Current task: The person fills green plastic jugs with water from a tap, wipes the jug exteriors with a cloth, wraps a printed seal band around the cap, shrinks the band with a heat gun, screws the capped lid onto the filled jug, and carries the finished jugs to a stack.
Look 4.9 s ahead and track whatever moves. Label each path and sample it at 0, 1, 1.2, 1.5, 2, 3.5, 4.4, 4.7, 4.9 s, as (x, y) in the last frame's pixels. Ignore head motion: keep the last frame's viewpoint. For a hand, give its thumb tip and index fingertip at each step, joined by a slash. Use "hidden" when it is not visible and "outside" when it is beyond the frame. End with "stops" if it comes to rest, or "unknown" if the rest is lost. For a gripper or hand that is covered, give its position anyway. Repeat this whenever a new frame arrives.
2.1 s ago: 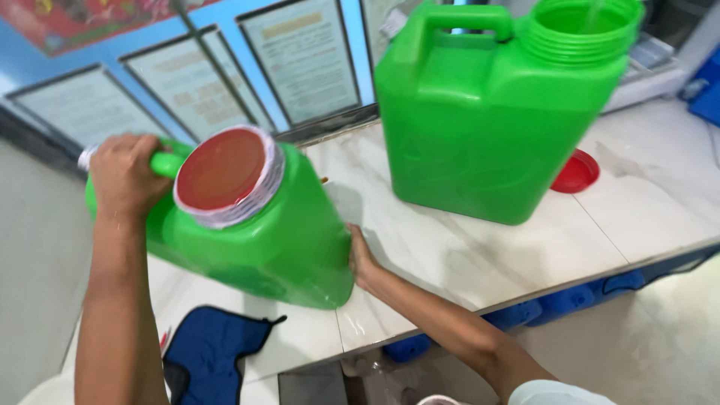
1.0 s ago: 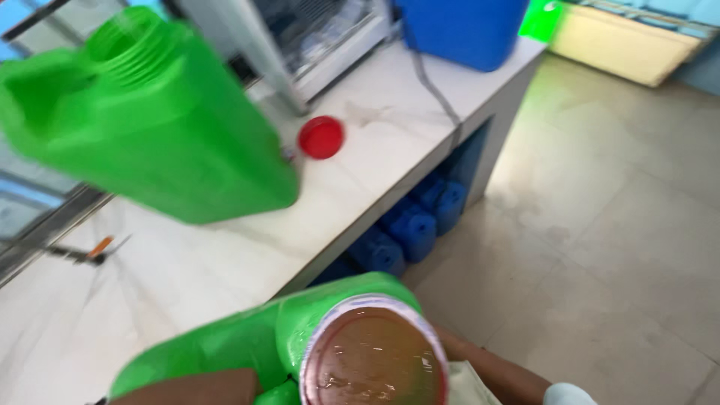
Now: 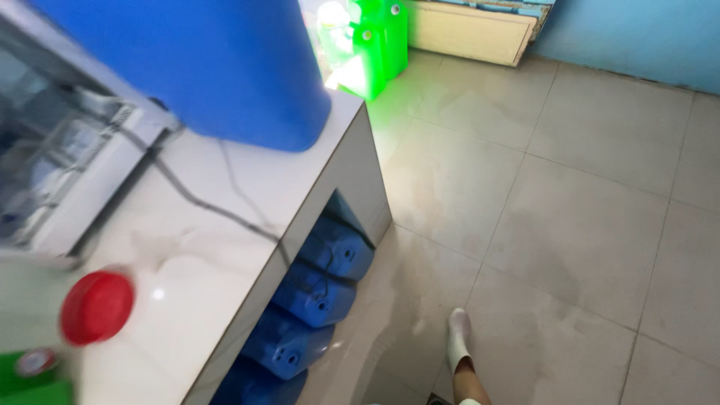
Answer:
green jug with sealed red cap: (415, 306) (449, 147) (444, 117) (434, 81) (431, 68) stops
red jug cap: (97, 307) (97, 307) (97, 307) (97, 307) (97, 307) (97, 307) (111, 290) (72, 281) (71, 293)
white printed seal band: hidden hidden hidden hidden hidden hidden hidden (8, 120) (7, 179)
left hand: (408, 387)/(404, 391) (460, 120)/(457, 128) (455, 82)/(454, 91) (446, 39)/(444, 54) (415, 77)/(416, 83) outside (178, 291)/(179, 290) (128, 275)/(131, 276) (97, 274)/(106, 268)
right hand: (540, 348)/(538, 356) (457, 151)/(458, 126) (454, 117)/(451, 96) (442, 75)/(450, 44) (448, 76)/(446, 46) (149, 336)/(146, 326) (58, 190)/(47, 194) outside (25, 142)/(4, 145)

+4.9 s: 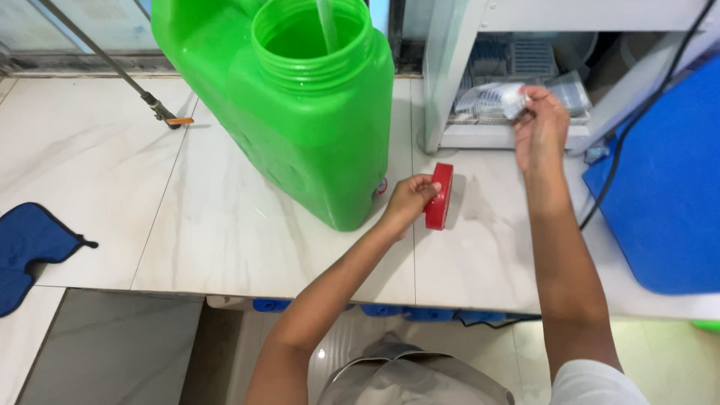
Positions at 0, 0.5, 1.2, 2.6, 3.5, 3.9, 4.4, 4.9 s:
red jug cap: (440, 196) (438, 208) (463, 201) (466, 205) (471, 187) (469, 177) (462, 167) (445, 142)
white printed seal band: (495, 100) (454, 217) (462, 197) (456, 194) (468, 178) (467, 168) (458, 162) (447, 138)
left hand: (438, 186)/(442, 186) (436, 187)/(429, 179) (463, 182)/(461, 192) (458, 207)/(465, 187) (470, 199)/(476, 175) (470, 191)/(476, 165) (462, 180)/(467, 154) (444, 130)/(449, 122)
right hand: (536, 96)/(528, 89) (463, 225)/(461, 204) (474, 190)/(483, 174) (483, 171)/(493, 157) (495, 164)/(492, 136) (483, 161)/(466, 147) (475, 156)/(467, 124) outside

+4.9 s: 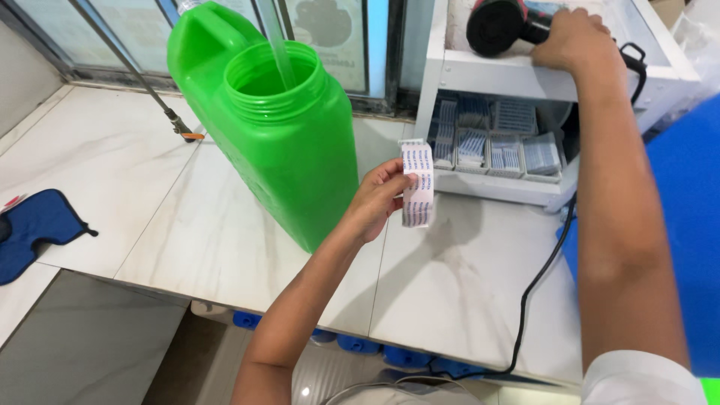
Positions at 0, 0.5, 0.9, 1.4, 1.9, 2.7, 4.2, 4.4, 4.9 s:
red jug cap: (413, 187) (402, 178) (405, 173) (406, 164) (408, 161) (434, 167) (416, 164) (421, 152) (441, 157)
white printed seal band: (417, 183) (410, 177) (410, 170) (409, 161) (411, 160) (427, 167) (420, 160) (428, 151) (444, 155)
red and black heat gun: (512, 25) (516, 15) (653, 106) (531, 302) (520, 300) (570, 290) (553, 322) (581, 314) (587, 302)
left hand: (414, 176)/(421, 170) (404, 164)/(412, 158) (400, 156)/(408, 147) (398, 150)/(404, 142) (396, 150)/(400, 142) (397, 151)/(402, 148) (413, 152)/(416, 147) (446, 170)/(437, 156) (446, 198)/(466, 183)
right hand: (546, 52)/(565, 19) (518, 41)/(548, 30) (587, 159)/(591, 142) (492, 317)/(496, 302) (487, 320)/(488, 305) (547, 323)/(529, 306) (513, 335)/(518, 319) (532, 334)/(533, 316) (537, 324)/(538, 310)

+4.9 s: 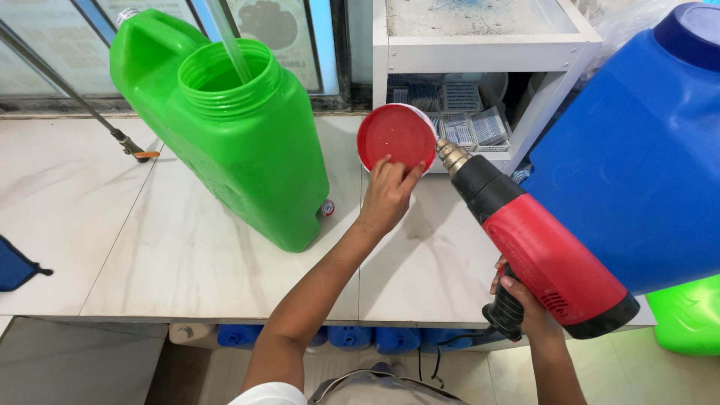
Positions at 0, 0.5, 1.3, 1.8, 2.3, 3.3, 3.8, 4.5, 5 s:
red jug cap: (396, 141) (421, 160) (384, 163) (359, 216) (344, 225) stops
white printed seal band: (398, 138) (421, 156) (380, 158) (366, 221) (347, 229) stops
red and black heat gun: (540, 250) (531, 239) (569, 148) (434, 14) hidden hidden hidden hidden hidden
blue cloth with black trim: (16, 267) (16, 267) (16, 267) (16, 267) (16, 267) outside outside outside outside
left hand: (406, 179)/(422, 162) (413, 198)/(430, 183) (352, 174)/(359, 159) (365, 239)/(368, 227) (299, 264)/(301, 251) outside outside outside outside
right hand: (502, 278)/(502, 266) (500, 270)/(499, 255) (551, 196)/(548, 202) (447, 62)/(450, 56) (353, 143)/(342, 129) (129, 238)/(131, 244) (68, 235)/(33, 249) outside outside

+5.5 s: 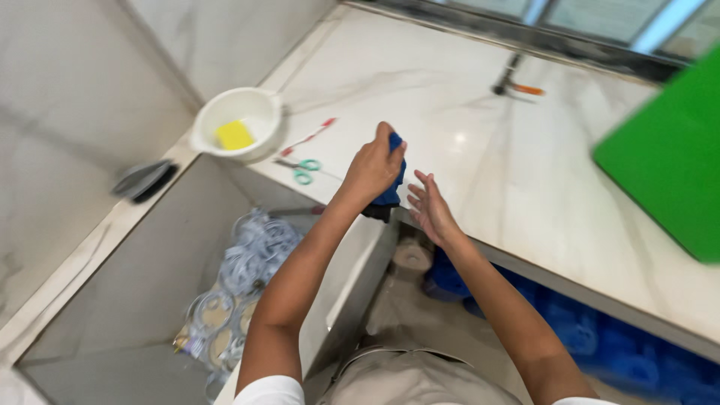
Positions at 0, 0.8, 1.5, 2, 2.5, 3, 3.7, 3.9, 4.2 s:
blue cloth with black trim: (388, 180) outside outside outside outside hidden hidden hidden outside
left hand: (401, 144)/(388, 139) (574, 202)/(568, 183) (605, 166)/(604, 152) (640, 149)/(631, 117) (675, 127)/(636, 95) (642, 121)/(601, 92) (632, 122)/(589, 93) (628, 120)/(591, 91) (603, 188)/(567, 178)
right hand: (433, 173)/(417, 169) outside outside outside outside outside (710, 58)/(669, 59) (695, 129)/(658, 126) outside/(699, 164)

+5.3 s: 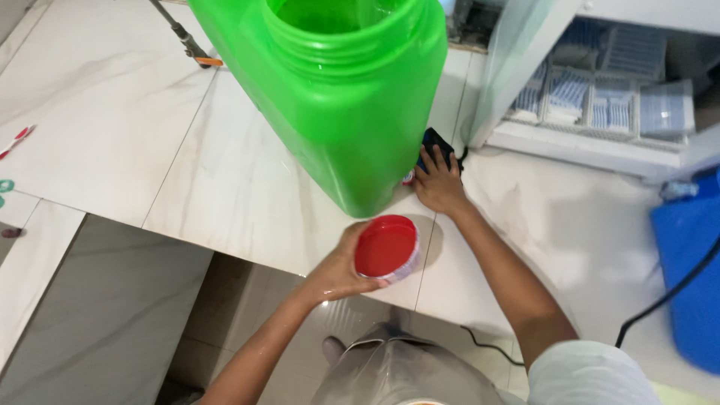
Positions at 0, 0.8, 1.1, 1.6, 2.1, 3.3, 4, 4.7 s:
red jug cap: (386, 247) (199, 276) (193, 275) (262, 245) (281, 196) (265, 186) outside outside
white printed seal band: (391, 253) (223, 274) (214, 271) (284, 244) (296, 199) (271, 194) outside outside
blue cloth with black trim: (436, 152) (311, 218) (249, 202) (544, 298) (480, 232) (466, 191) stops
left hand: (384, 286)/(371, 219) (226, 298)/(202, 233) (207, 293)/(182, 227) (282, 259)/(245, 193) (311, 217)/(254, 131) (223, 191)/(274, 161) outside outside
right hand: (413, 180)/(410, 158) (290, 230)/(307, 202) (232, 224)/(233, 189) (524, 286)/(543, 264) (455, 226)/(471, 202) (356, 34)/(347, 16) (352, 49)/(339, 22) (363, 79)/(357, 48)

